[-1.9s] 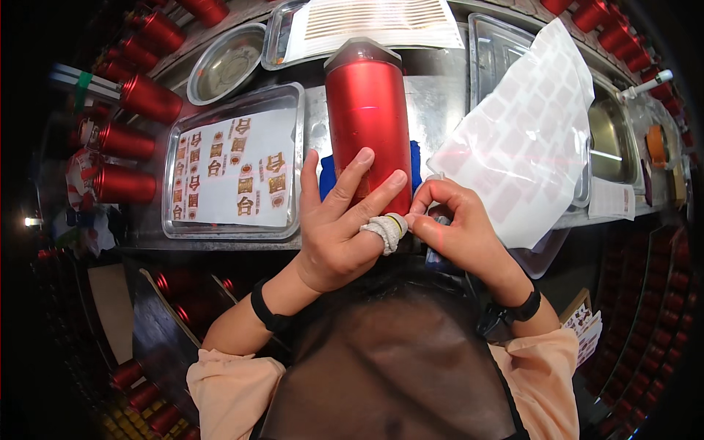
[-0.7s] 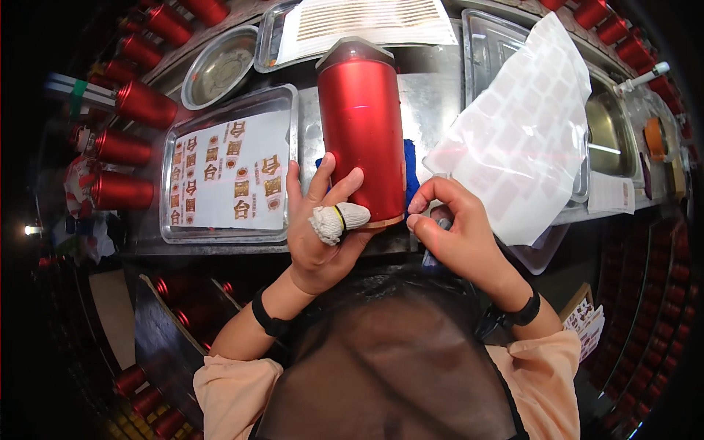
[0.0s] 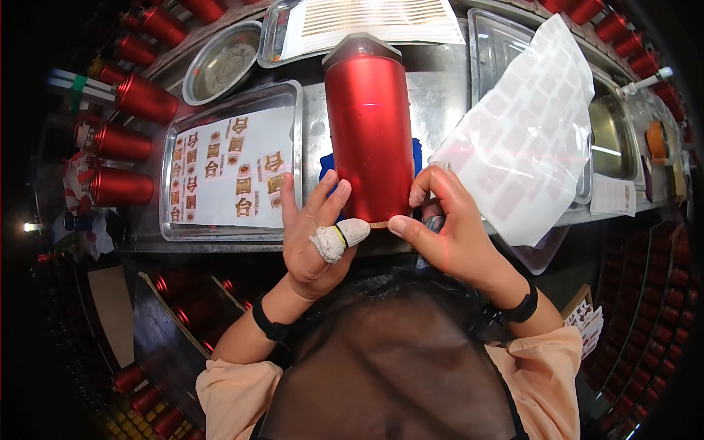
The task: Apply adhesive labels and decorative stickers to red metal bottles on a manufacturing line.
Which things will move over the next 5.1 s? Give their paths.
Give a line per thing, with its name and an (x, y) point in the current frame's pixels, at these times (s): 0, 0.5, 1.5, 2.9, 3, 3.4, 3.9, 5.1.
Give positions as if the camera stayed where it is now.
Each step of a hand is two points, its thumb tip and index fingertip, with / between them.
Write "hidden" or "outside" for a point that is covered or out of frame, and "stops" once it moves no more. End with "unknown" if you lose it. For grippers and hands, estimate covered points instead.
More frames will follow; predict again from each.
small dark blue scraper: (431, 225) (429, 227) (436, 251) hidden hidden hidden hidden (514, 284)
left hand: (355, 225)/(361, 219) (356, 223)/(360, 216) (372, 228)/(385, 225) (362, 220)/(327, 164) (362, 219)/(318, 163) (390, 210)/(363, 144) (377, 222)/(328, 148) (366, 221)/(319, 148)
right hand: (395, 223)/(420, 203) (391, 224)/(419, 204) (410, 220)/(419, 203) (380, 254)/(361, 239) (374, 255)/(357, 241) (421, 245)/(413, 231) (523, 234)/(527, 222) (512, 251)/(508, 252)

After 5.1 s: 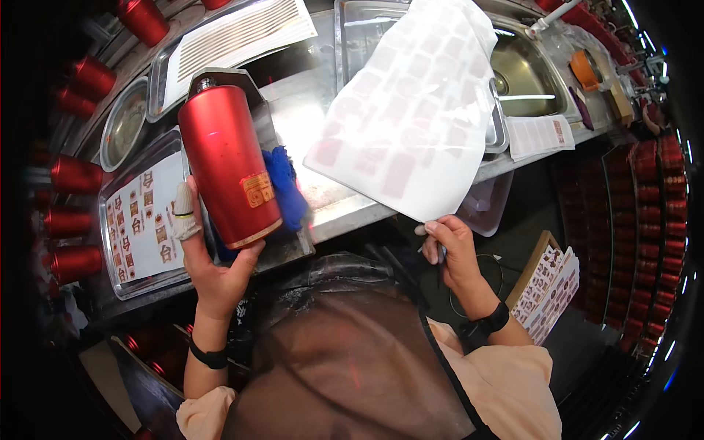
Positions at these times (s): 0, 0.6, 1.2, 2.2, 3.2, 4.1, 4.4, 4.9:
white translucent cover paper: (409, 115) (411, 111) (410, 113) (413, 108) (452, 20) (584, 60) (583, 214) (514, 199)
small dark blue scraper: (441, 258) (432, 261) (435, 259) hidden (475, 91) (624, 149) (578, 188) (530, 220)
right hand: (428, 225)/(425, 228) (427, 221)/(422, 226) (429, 223)/(424, 225) (436, 217)/(445, 205) (465, 57)/(472, 60) (652, 121)/(650, 117) (650, 248)/(649, 239) (546, 209)/(542, 206)

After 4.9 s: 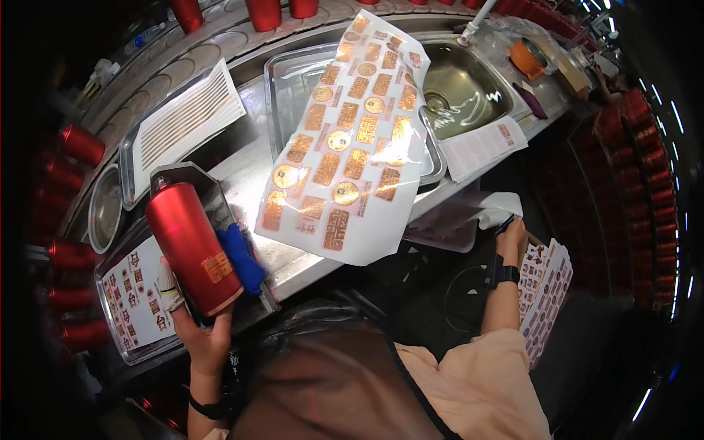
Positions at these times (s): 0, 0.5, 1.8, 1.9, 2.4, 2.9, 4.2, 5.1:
small dark blue scraper: (504, 225) (517, 195) (503, 129) (494, 120) (475, 123) (293, 261) hidden hidden
gold square character decal: (311, 210) (311, 210) (311, 210) (311, 210) (311, 210) (277, 220) (219, 226) (220, 222)
left hand: (229, 298)/(167, 264) (219, 300)/(164, 266) (232, 309)/(168, 268) (240, 308)/(171, 267) (242, 297)/(172, 251) (235, 302)/(173, 252) (187, 250)/(163, 221) (185, 244)/(172, 218)
right hand: (517, 210)/(513, 208) (524, 168)/(529, 162) (487, 103)/(492, 105) (473, 97)/(478, 100) (454, 88)/(460, 91) (246, 220)/(249, 213) (191, 241)/(210, 196) (193, 229)/(210, 195)

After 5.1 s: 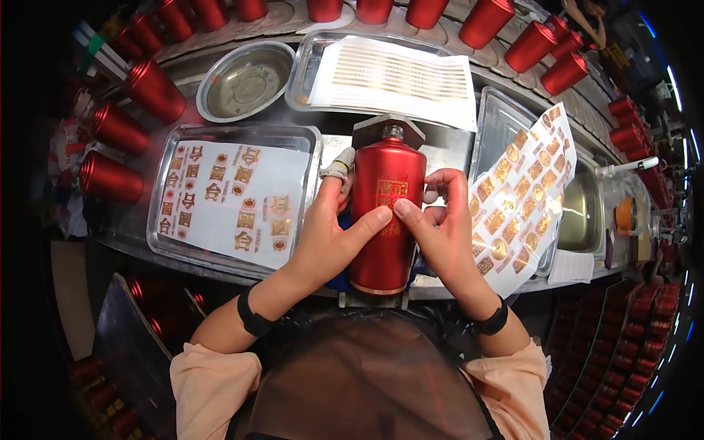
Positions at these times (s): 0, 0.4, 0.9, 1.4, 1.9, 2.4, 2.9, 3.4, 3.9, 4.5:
left hand: (387, 211)/(362, 164) (388, 207)/(361, 159) (381, 195)/(358, 153) (382, 216)/(352, 156) (386, 213)/(353, 154) (386, 199)/(356, 152) (377, 186)/(362, 149) (390, 181)/(367, 143) (383, 206)/(361, 161) (380, 220)/(350, 162)
right hand: (401, 202)/(428, 182) (400, 194)/(427, 179) (400, 194)/(428, 180) (400, 209)/(428, 183) (400, 206)/(429, 182) (410, 192)/(432, 176) (409, 180)/(431, 179) (407, 185)/(432, 181) (404, 185)/(430, 181) (470, 167)/(461, 178)

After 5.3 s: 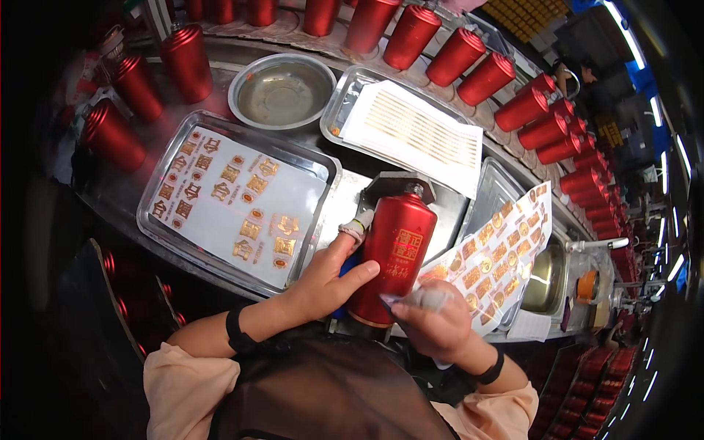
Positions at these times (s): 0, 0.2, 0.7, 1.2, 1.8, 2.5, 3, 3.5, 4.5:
small dark blue scraper: (394, 301) (429, 206) (390, 292) (397, 300) (427, 309) (407, 230) (435, 296) hidden hidden
gold square character decal: (407, 249) (404, 245) (406, 247) (403, 248) (404, 247) (406, 246) (407, 245) (404, 233) hidden
left hand: (377, 265)/(371, 219) (371, 259)/(372, 222) (372, 257)/(369, 228) (380, 260)/(369, 221) (382, 300)/(399, 277) (361, 230)/(369, 199) (407, 198)/(400, 190) (420, 183)/(404, 199) unknown
right hand: (403, 296)/(401, 289) (417, 232)/(420, 220) (405, 278)/(407, 274) (414, 285)/(412, 284) (413, 310)/(427, 301) (411, 246)/(411, 238) (437, 291)/(442, 283) (371, 314)/(428, 252) (369, 359)/(347, 343)

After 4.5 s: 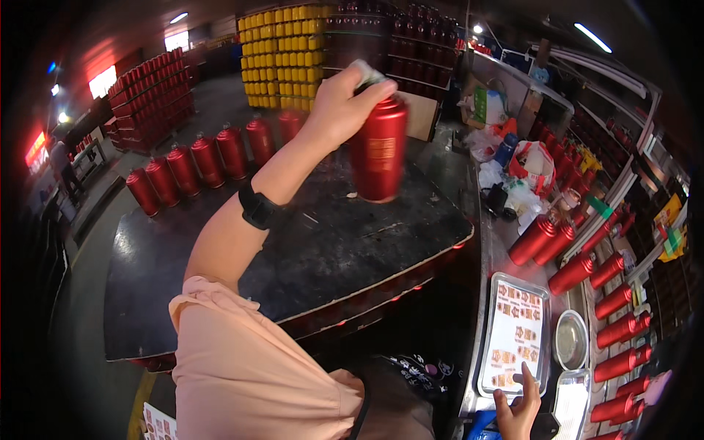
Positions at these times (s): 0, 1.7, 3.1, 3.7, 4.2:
red metal bottle: (377, 143) (125, 220) (122, 208) (121, 203) (120, 199)
left hand: (394, 89)/(382, 92) (107, 196)/(102, 205) (119, 221)/(117, 225) (141, 222)/(138, 219) (135, 218)/(132, 221)
right hand: (499, 389)/(529, 362) (426, 389)/(428, 385) (415, 381)/(420, 374) (415, 386)/(421, 377) (448, 427)/(453, 416)

